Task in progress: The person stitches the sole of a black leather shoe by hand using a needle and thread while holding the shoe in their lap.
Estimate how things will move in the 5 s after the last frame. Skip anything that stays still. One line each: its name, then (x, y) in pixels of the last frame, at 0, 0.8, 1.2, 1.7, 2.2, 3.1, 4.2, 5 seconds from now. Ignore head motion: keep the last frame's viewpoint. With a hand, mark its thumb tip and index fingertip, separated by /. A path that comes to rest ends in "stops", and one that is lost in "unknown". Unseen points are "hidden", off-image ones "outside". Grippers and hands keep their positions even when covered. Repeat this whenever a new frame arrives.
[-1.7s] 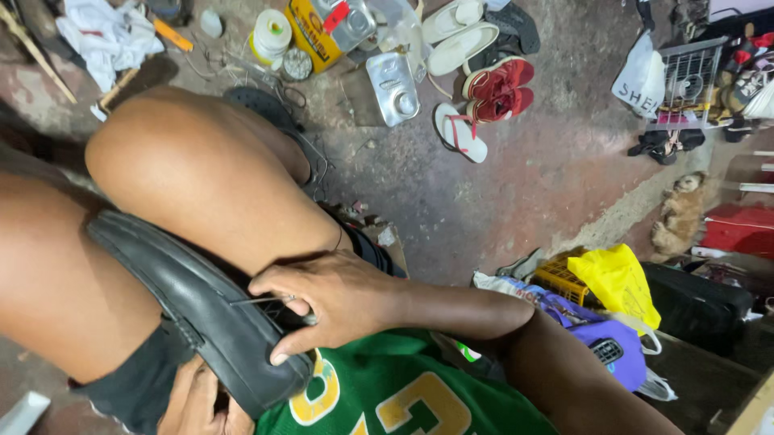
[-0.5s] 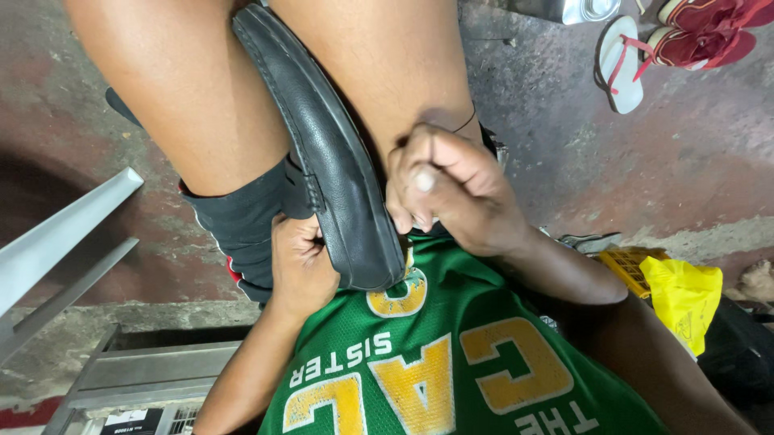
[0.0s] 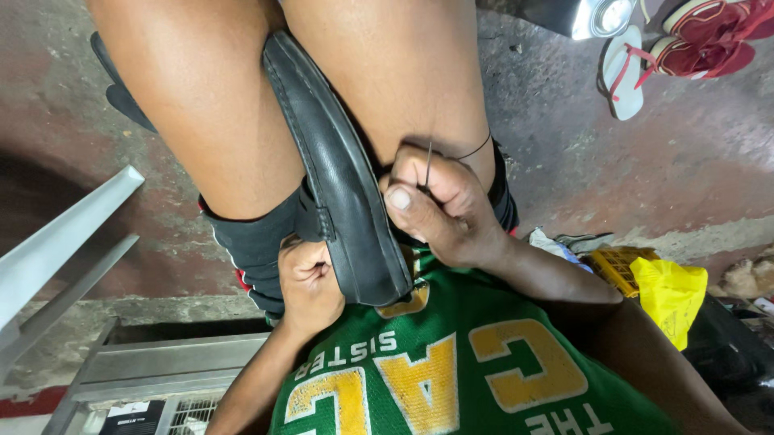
black leather loafer: (339, 175) (325, 161) (315, 161) (321, 165) (331, 174) (336, 178) (356, 165) (337, 167)
stitching awl with yellowish handle: (428, 179) (392, 232) (382, 228) (391, 220) (393, 222) (403, 215) (445, 189) (396, 220)
black sewing thread: (466, 153) (450, 173) (469, 145) (469, 145) (469, 145) hidden hidden (473, 157)
left hand: (354, 243)/(345, 266) (323, 245)/(322, 194) (328, 248)/(322, 202) (334, 234)/(337, 216) (361, 243)/(352, 219) (180, 267)/(195, 269) (333, 251)/(322, 244) (330, 221)/(347, 224)
right hand: (397, 195)/(414, 212) (423, 239)/(398, 222) (416, 232)/(371, 212) (424, 212)/(388, 208) (405, 219)/(388, 220) (403, 212)/(394, 208) (429, 200)/(418, 192) (412, 224)/(395, 212)

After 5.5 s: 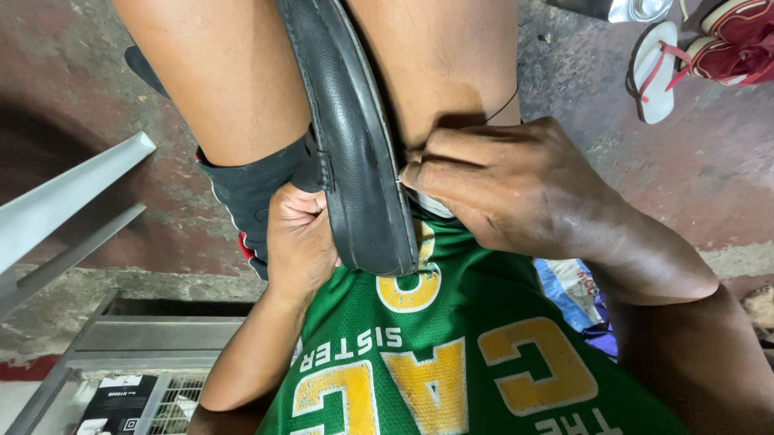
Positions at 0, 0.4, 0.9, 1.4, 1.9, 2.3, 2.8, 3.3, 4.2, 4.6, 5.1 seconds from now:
black leather loafer: (356, 130) (361, 133) (401, 138) (549, 76) (496, 83) (386, 108) (364, 118) (360, 130) (375, 135) (363, 106) (363, 106)
stitching awl with yellowish handle: (406, 181) (413, 183) hidden hidden hidden hidden (440, 178) (415, 178) (466, 162) (504, 167) (502, 185)
black sewing thread: (503, 108) (504, 103) (476, 183) (435, 299) (447, 231) (462, 189) (478, 144) (492, 106) (447, 160) (464, 152) (473, 207)
left hand: (355, 189)/(367, 179) (360, 194)/(373, 189) (379, 215)/(386, 193) (433, 299)/(434, 273) (416, 252)/(438, 204) (359, 204)/(363, 181) (356, 187)/(372, 176) (359, 178)/(371, 162) (361, 209)/(371, 199) (346, 237)/(314, 223) (426, 204)/(427, 195)
right hand: (434, 185)/(410, 174) (430, 181)/(421, 172) (468, 178)/(470, 171) (600, 171)/(578, 168) (576, 145)/(553, 138) (472, 170)/(457, 168) (436, 178)/(417, 168) (424, 171)/(414, 168) (438, 184)/(505, 161) (491, 191)/(554, 184) (454, 277)/(454, 210)

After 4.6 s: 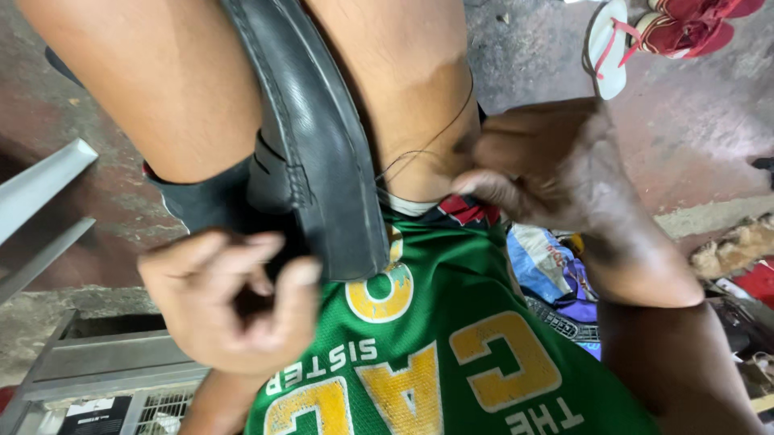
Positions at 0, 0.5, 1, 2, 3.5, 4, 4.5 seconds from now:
stitching awl with yellowish handle: (466, 163) (464, 182) (463, 205) (412, 199) (416, 172) (416, 180) hidden
black sewing thread: (423, 150) (409, 211) (407, 232) (408, 222) (398, 155) (397, 161) (432, 131)
left hand: (303, 248)/(266, 235) (386, 207)/(385, 199) (410, 233)/(406, 151) (413, 229)/(381, 149) (279, 223)/(277, 208) (309, 206)/(288, 239) (288, 185)/(275, 228)
right hand: (454, 188)/(517, 178) (419, 281)/(416, 211) (417, 223)/(427, 214) (436, 187)/(423, 150) (354, 212)/(364, 99) (351, 216)/(363, 100) (398, 250)/(388, 120)

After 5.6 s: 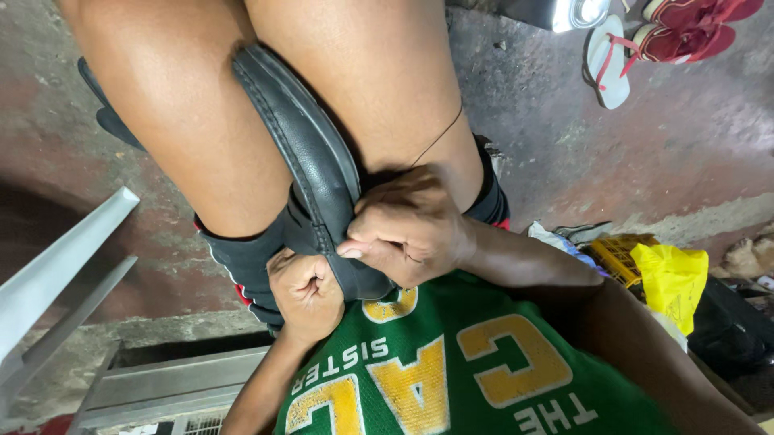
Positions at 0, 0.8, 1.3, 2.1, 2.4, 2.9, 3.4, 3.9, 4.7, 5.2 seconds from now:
black leather loafer: (312, 169) (294, 179) (298, 183) (313, 177) (309, 178) (311, 183) (303, 184) (300, 185) (315, 172) (312, 176)
stitching awl with yellowish handle: hidden hidden (363, 232) (366, 214) (365, 214) (352, 222) (367, 207) (394, 192) (365, 209) (359, 215)
black sewing thread: (435, 140) (418, 166) (413, 169) (413, 169) hidden hidden hidden hidden hidden hidden
left hand: (336, 256)/(325, 277) (291, 254)/(291, 206) (299, 253)/(306, 213) (328, 241)/(334, 221) (339, 234)/(340, 217) (343, 235)/(337, 214) (247, 284)/(259, 266) (238, 277)/(234, 272) (295, 234)/(308, 209) (312, 225)/(319, 206)
right hand: (345, 250)/(370, 242) (503, 147)/(485, 126) (381, 233)/(341, 217) (394, 203)/(361, 206) (395, 206)/(361, 210) (373, 218)/(354, 216) (368, 206)/(368, 202) (368, 204)/(363, 200) (376, 209)/(358, 202) (383, 223)/(359, 209)

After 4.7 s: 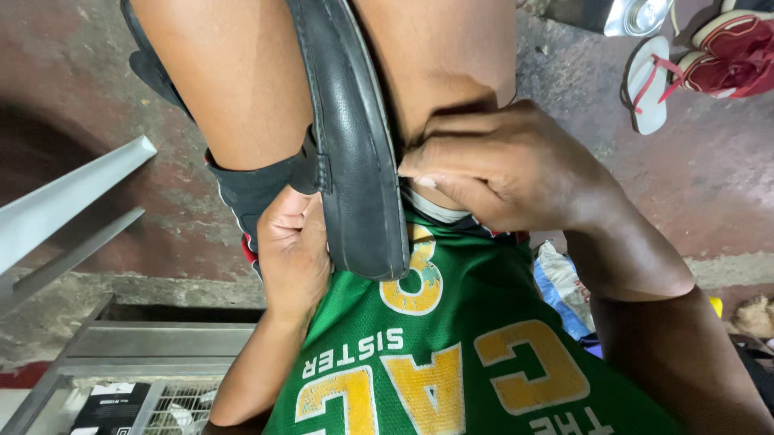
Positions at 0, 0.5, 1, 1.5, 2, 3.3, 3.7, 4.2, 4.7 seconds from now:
black leather loafer: (356, 135) (354, 138) (355, 140) (361, 140) (358, 111) stops
stitching awl with yellowish handle: (409, 176) (403, 181) (409, 180) (445, 170) (485, 183) hidden (426, 184) hidden hidden
black sewing thread: hidden hidden (499, 105) (432, 175) (466, 161) (461, 165) (437, 225) (451, 228) (461, 160)
left hand: (323, 198)/(339, 175) (343, 191)/(353, 171) (350, 206)/(361, 195) (338, 207)/(350, 190) (444, 212)/(428, 194) (446, 228)/(399, 137) (435, 222)/(365, 128) (449, 235)/(422, 144) (445, 236)/(406, 141)
right hand: (420, 177)/(403, 167) (426, 193)/(406, 174) (413, 188)/(423, 172) (447, 164)/(492, 148) (479, 195)/(545, 175) (625, 101)/(637, 94) (445, 190)/(453, 169) (454, 171)/(457, 166) (622, 139)/(631, 116)

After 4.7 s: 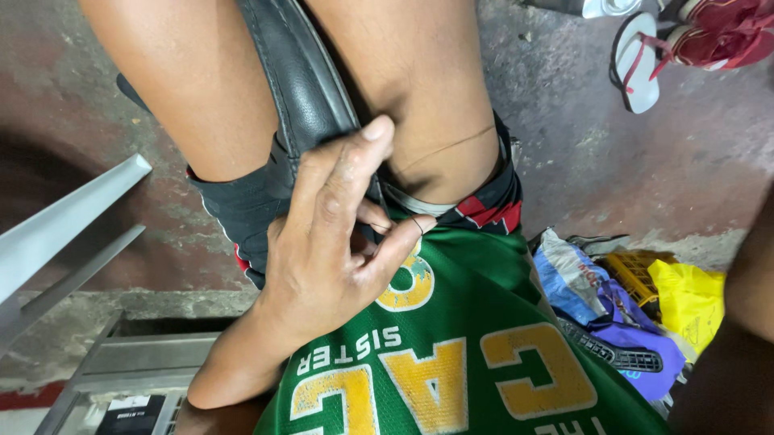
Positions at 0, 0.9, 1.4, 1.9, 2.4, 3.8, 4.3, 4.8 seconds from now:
black leather loafer: (312, 109) (335, 133) (335, 131) (325, 131) (321, 129) (342, 133) (312, 107) (339, 120)
stitching awl with yellowish handle: hidden (429, 178) (426, 170) (419, 165) (410, 169) (510, 118) (500, 112) (489, 106)
black sewing thread: (441, 150) (408, 165) (414, 161) (404, 153) (400, 151) (433, 149) (433, 92) (432, 120)
left hand: (423, 228)/(368, 131) (322, 210)/(320, 210) (314, 222)/(310, 208) (309, 202)/(285, 244) (210, 239)/(197, 273) (330, 196)/(335, 177) (328, 207)/(328, 225) (354, 187)/(348, 169)
right hand: (612, 122)/(619, 98) (374, 215)/(388, 101) (365, 206)/(385, 97) (359, 206)/(370, 93) (350, 201)/(362, 89) (478, 121)/(476, 139) (319, 199)/(344, 185) (526, 70)/(462, 89)

